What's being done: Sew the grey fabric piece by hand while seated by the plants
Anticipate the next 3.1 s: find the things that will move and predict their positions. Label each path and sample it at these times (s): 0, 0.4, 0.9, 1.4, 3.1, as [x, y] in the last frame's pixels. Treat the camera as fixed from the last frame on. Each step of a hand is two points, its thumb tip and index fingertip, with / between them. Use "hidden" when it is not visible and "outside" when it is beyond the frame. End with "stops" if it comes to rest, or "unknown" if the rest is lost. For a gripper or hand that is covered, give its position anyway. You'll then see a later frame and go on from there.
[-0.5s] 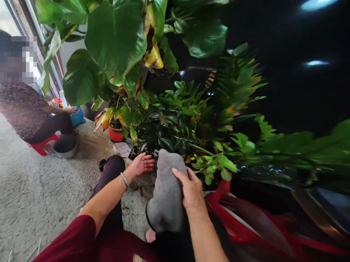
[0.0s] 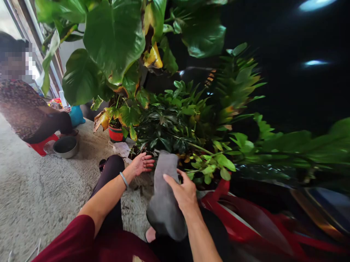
grey cloth with yellow-green underside: [166, 196] [156, 196] [148, 187] [149, 180] [175, 188]
right hand: [163, 175]/[169, 169] [154, 182]/[157, 174] [145, 191]/[151, 183] [150, 175]/[157, 162] [178, 181]/[182, 179]

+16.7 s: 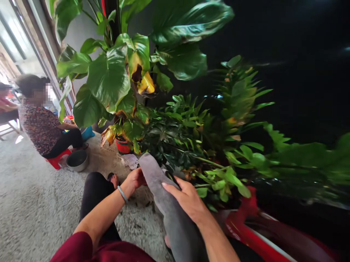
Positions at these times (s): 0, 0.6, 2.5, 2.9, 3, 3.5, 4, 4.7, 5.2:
grey cloth with yellow-green underside: [171, 207] [188, 203] [182, 205] [170, 200] [173, 207] [146, 183] [152, 143] [158, 159] [162, 165]
left hand: [147, 169]/[149, 171] [148, 168]/[149, 170] [134, 164]/[136, 160] [140, 170]/[141, 169] [152, 181]/[153, 174] [150, 178]/[147, 176] [159, 148]/[157, 133] [167, 160]/[171, 152] [162, 168]/[169, 159]
right hand: [164, 179]/[160, 175] [187, 173]/[185, 169] [179, 181]/[176, 175] [174, 178]/[172, 172] [174, 186]/[175, 177] [158, 197]/[156, 182] [191, 161]/[192, 159] [182, 165]/[185, 167] [185, 168]/[188, 172]

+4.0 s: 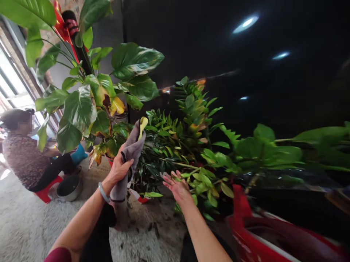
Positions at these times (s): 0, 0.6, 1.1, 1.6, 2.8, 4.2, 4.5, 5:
grey cloth with yellow-green underside: [129, 159] [136, 174] [141, 179] [138, 184] [114, 154] [150, 184] [147, 151] [143, 154]
left hand: [134, 163]/[132, 149] [143, 173]/[146, 165] [141, 182]/[146, 172] [141, 185]/[141, 176] [114, 159]/[113, 152] [143, 184]/[147, 176] [144, 158]/[145, 147] [140, 161]/[141, 151]
right hand: [169, 171]/[172, 169] [162, 176]/[167, 178] [166, 179]/[170, 183] [163, 179]/[167, 181] [164, 179]/[167, 180] [168, 180]/[171, 183] [166, 179]/[170, 181] [167, 180]/[170, 180]

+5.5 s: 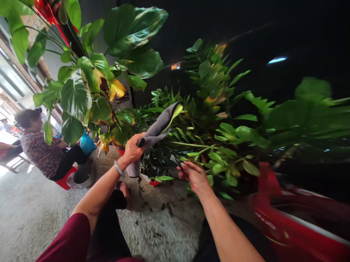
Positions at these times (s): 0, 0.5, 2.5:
grey cloth with yellow-green underside: [152, 137] [150, 137] [132, 175]
left hand: [145, 146]/[147, 137] [145, 147]/[146, 137] [138, 170]/[137, 166]

